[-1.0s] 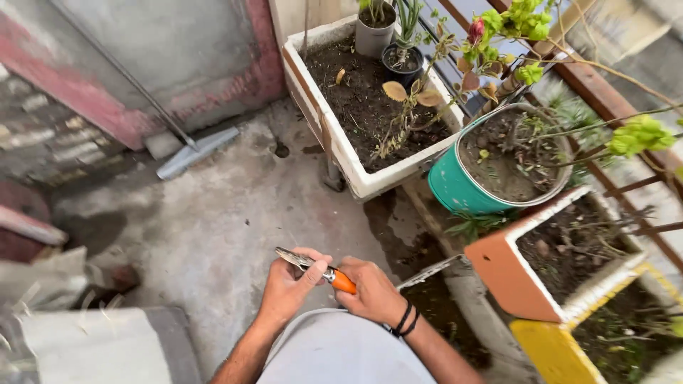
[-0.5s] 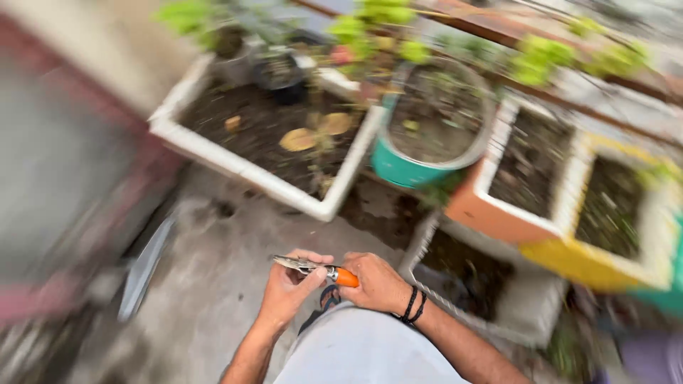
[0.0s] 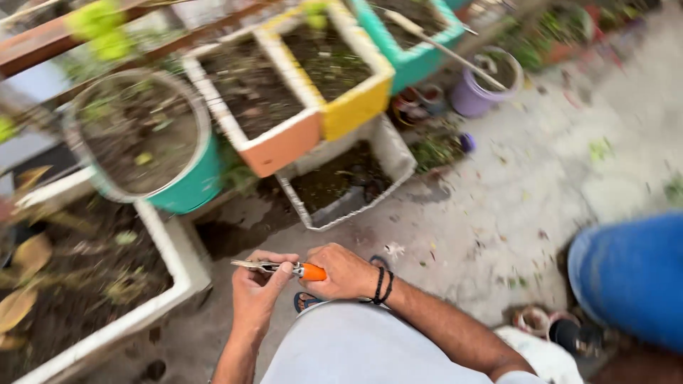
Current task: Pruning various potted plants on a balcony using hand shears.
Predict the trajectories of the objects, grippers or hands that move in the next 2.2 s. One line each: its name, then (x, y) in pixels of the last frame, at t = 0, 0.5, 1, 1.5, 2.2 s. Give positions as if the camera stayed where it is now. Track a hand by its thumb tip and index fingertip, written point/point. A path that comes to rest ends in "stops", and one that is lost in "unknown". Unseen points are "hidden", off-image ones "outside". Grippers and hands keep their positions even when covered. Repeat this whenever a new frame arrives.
orange-handled pruning shears: (290, 269) (437, 227) (536, 173) (590, 87) outside
left hand: (290, 266)/(286, 261) (443, 220)/(432, 221) (540, 166)/(531, 166) (604, 81)/(594, 83) outside
right hand: (307, 286)/(318, 277) (445, 246)/(449, 238) (536, 192)/(538, 192) (581, 101)/(578, 103) outside

